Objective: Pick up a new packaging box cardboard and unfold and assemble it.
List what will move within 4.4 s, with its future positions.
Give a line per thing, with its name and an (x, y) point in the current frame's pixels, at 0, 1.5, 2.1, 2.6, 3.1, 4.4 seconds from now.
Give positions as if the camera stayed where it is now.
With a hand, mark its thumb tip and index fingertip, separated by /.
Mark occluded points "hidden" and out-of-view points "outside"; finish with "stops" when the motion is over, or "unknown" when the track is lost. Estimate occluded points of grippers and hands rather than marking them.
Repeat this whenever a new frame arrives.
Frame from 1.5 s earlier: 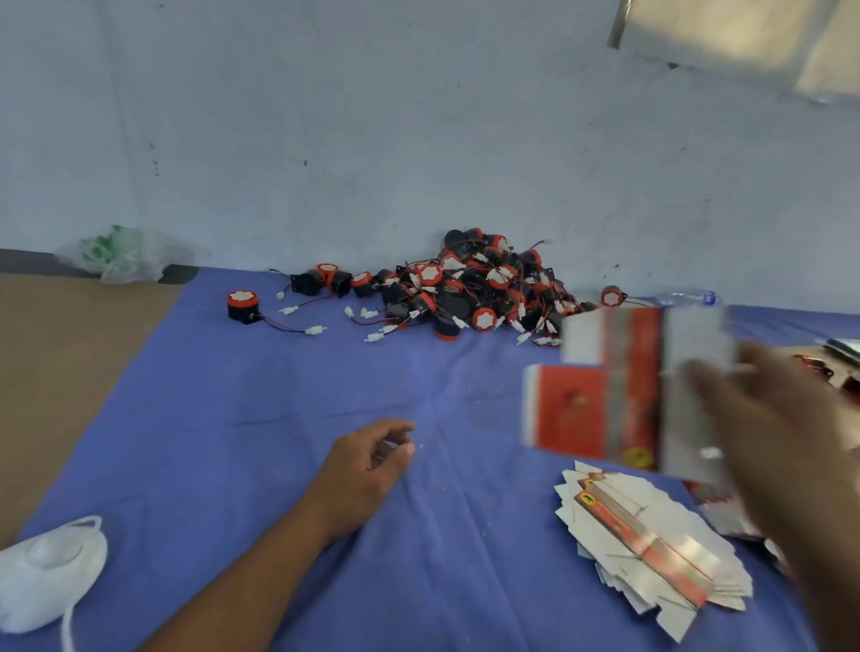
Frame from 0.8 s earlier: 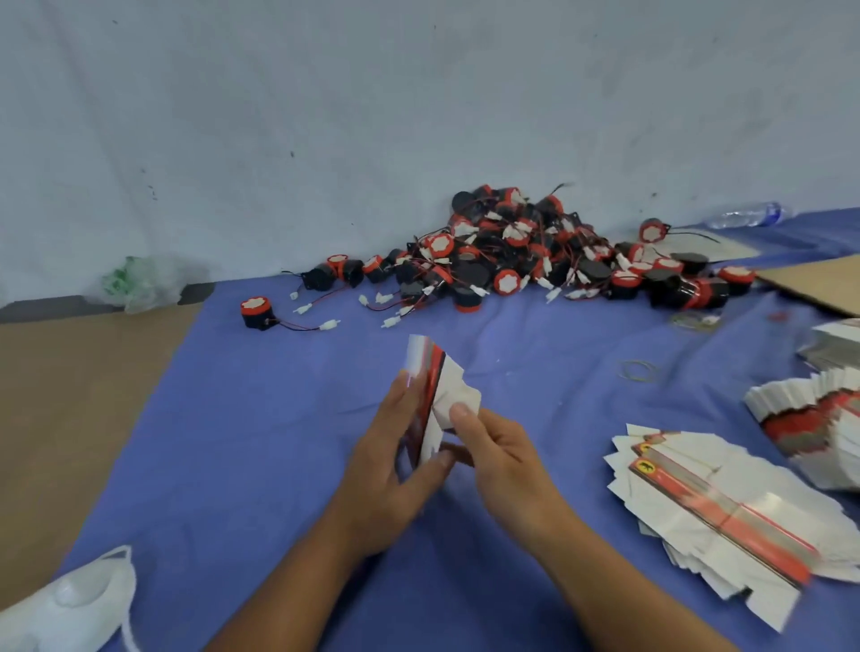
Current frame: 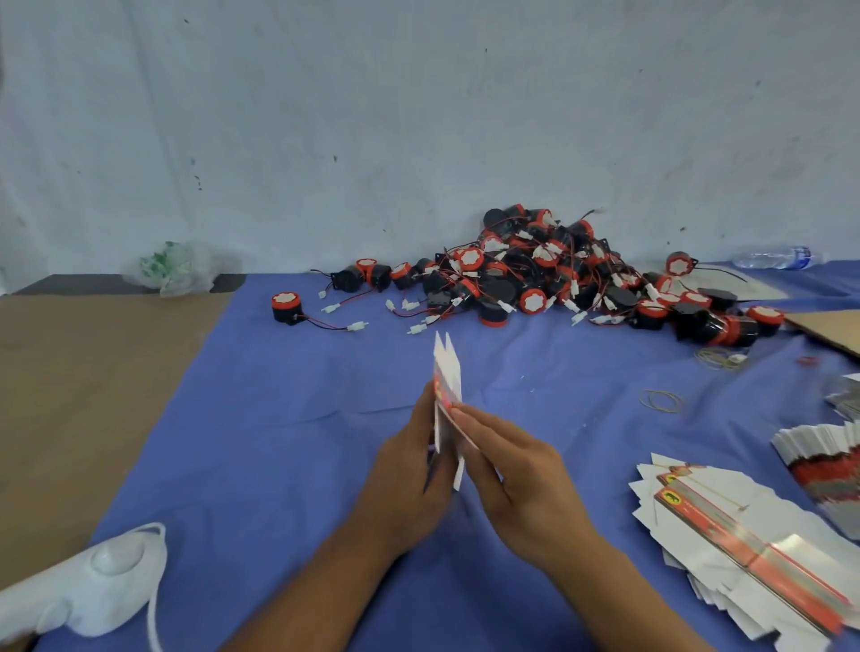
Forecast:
red and white packaging box: (449, 410) (470, 456) (505, 440) (478, 442) (471, 444) (480, 433)
left hand: (455, 432)/(448, 379) (474, 439)/(471, 406) (484, 425)/(489, 389) (455, 399)/(469, 385) (449, 415)/(449, 402) (499, 469)/(478, 386)
right hand: (466, 443)/(446, 404) (488, 434)/(468, 410) (513, 416)/(502, 428) (495, 403)/(463, 401) (479, 415)/(471, 425) (486, 428)/(461, 409)

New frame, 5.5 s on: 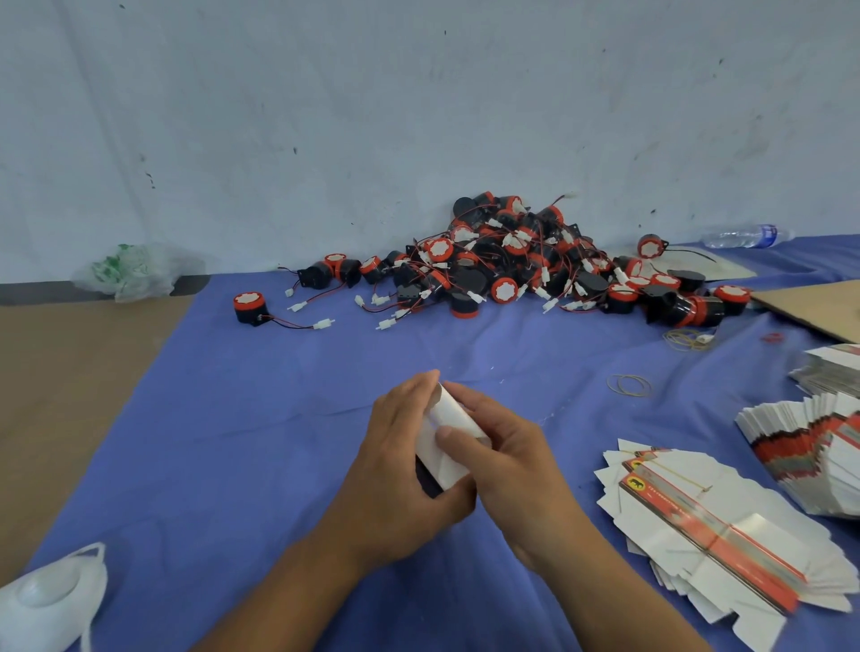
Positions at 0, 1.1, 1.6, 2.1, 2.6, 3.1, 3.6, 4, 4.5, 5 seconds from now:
red and white packaging box: (446, 441) (450, 445) (448, 460) (439, 433) (442, 429) (456, 435) (451, 436) (424, 423) (406, 410) (408, 415)
black and red wired sensor: (464, 304) (464, 304) (464, 304) (464, 304) (464, 304) (464, 304) (464, 304) (464, 304) (459, 301) (508, 272)
left hand: (476, 477)/(436, 371) (489, 491)/(438, 377) (426, 448)/(442, 405) (414, 437)/(403, 400) (411, 429)/(427, 411) (460, 491)/(447, 447) (428, 451)/(422, 431) (420, 449)/(385, 426) (409, 447)/(388, 407) (414, 448)/(388, 409)
right hand: (441, 433)/(428, 390) (447, 429)/(432, 392) (433, 463)/(435, 401) (474, 421)/(458, 404) (476, 413)/(458, 387) (486, 422)/(493, 438) (519, 424)/(507, 451) (488, 374)/(498, 393) (448, 318)/(460, 291) (511, 272)/(505, 259)

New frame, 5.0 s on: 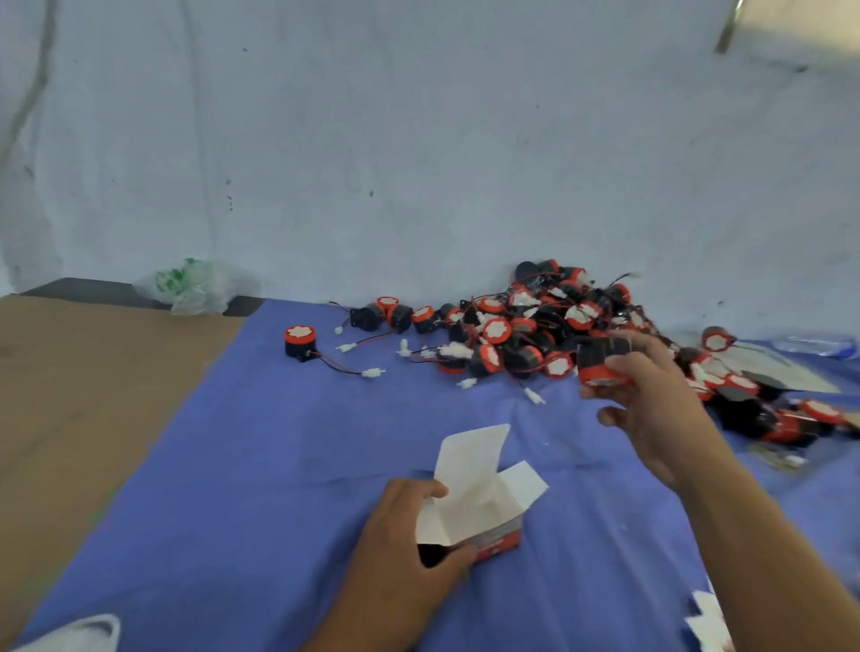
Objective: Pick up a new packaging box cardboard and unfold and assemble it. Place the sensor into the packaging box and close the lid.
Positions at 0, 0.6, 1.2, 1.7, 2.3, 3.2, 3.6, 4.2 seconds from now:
red and white packaging box: (477, 511) (479, 528) (499, 533) (477, 584) (482, 549) (491, 532) (494, 524) (485, 511)
black and red wired sensor: (603, 362) (508, 472) (502, 509) (500, 525) (498, 549) (511, 528) (517, 519) (485, 504)
left hand: (478, 552)/(457, 501) (481, 563)/(463, 497) (471, 522)/(484, 509) (454, 540)/(466, 534) (511, 572)/(497, 539) (496, 566)/(486, 528) (500, 569)/(449, 502) (466, 526)/(461, 461)
right hand: (607, 361)/(601, 346) (497, 461)/(511, 453) (466, 512)/(509, 503) (424, 534)/(410, 550) (465, 522)/(474, 520) (482, 547)/(504, 556) (484, 538)/(528, 463) (490, 486)/(504, 512)

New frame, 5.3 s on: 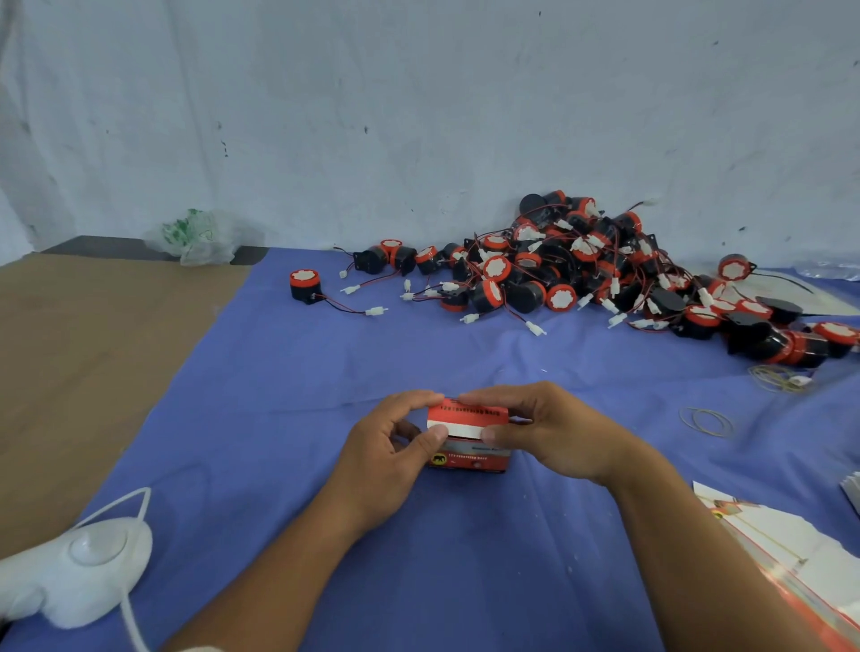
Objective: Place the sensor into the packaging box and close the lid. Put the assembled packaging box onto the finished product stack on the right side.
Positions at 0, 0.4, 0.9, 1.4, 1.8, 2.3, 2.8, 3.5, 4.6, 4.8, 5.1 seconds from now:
red and white packaging box: (468, 436) (466, 439) (463, 435) (452, 429) (450, 428) (457, 428) (455, 427) (463, 416) hidden hidden hidden
left hand: (441, 427)/(444, 396) (442, 430)/(450, 415) (437, 424)/(451, 403) (425, 419)/(438, 405) (420, 424)/(432, 412) (438, 442)/(439, 417) (437, 440)/(447, 406) (427, 416)/(435, 416) unknown
right hand: (480, 429)/(455, 400) (472, 427)/(451, 401) (471, 427)/(449, 402) (458, 415)/(441, 408) (456, 416)/(443, 409) (464, 410)/(449, 414) (462, 449)/(451, 400) (477, 385)/(454, 386) unknown

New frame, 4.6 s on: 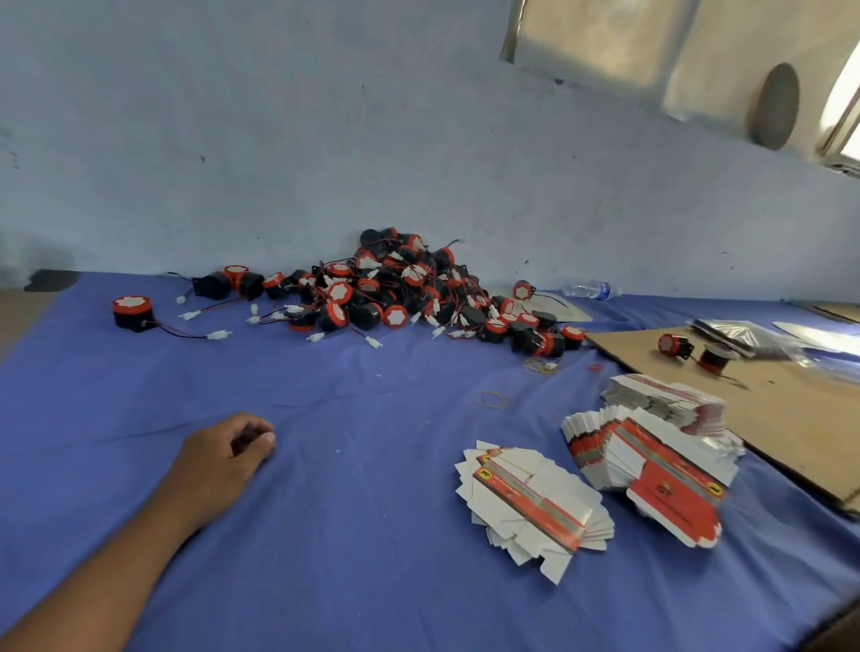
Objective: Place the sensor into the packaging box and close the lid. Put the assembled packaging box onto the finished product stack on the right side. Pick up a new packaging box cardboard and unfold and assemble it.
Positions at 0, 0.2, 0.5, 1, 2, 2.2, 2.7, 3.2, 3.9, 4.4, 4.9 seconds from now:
red and white packaging box: (532, 504) (532, 504) (540, 487) (483, 350) (333, 421) (321, 426) (317, 421) (326, 453) (311, 467) (352, 452) (326, 439)

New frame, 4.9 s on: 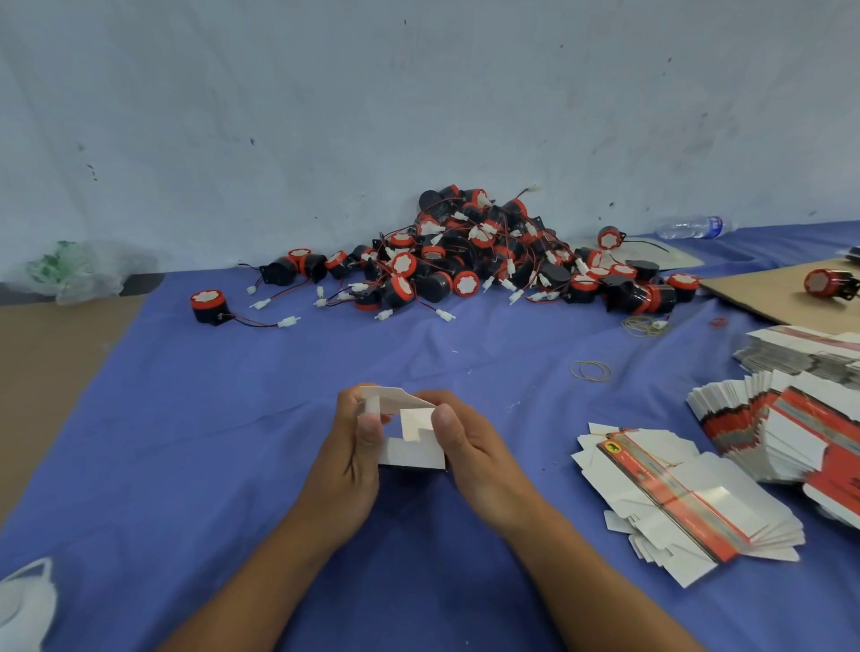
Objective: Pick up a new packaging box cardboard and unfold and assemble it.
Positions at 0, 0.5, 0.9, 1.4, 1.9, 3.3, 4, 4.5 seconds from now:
red and white packaging box: (407, 429) (406, 420) (402, 426) (411, 433) (418, 444) (417, 433) (423, 423) (383, 407)
left hand: (378, 403)/(402, 402) (419, 435)/(377, 372) (434, 441)/(392, 372) (445, 450)/(404, 376) (434, 466)/(401, 393) (457, 488)/(396, 368) (415, 440)/(408, 412) (402, 424)/(356, 396)
right hand: (429, 394)/(396, 410) (426, 404)/(407, 403) (420, 381)/(389, 391) (414, 407)/(399, 405) (397, 434)/(396, 412) (410, 424)/(415, 366) (448, 422)/(450, 447) (418, 345)/(429, 335)

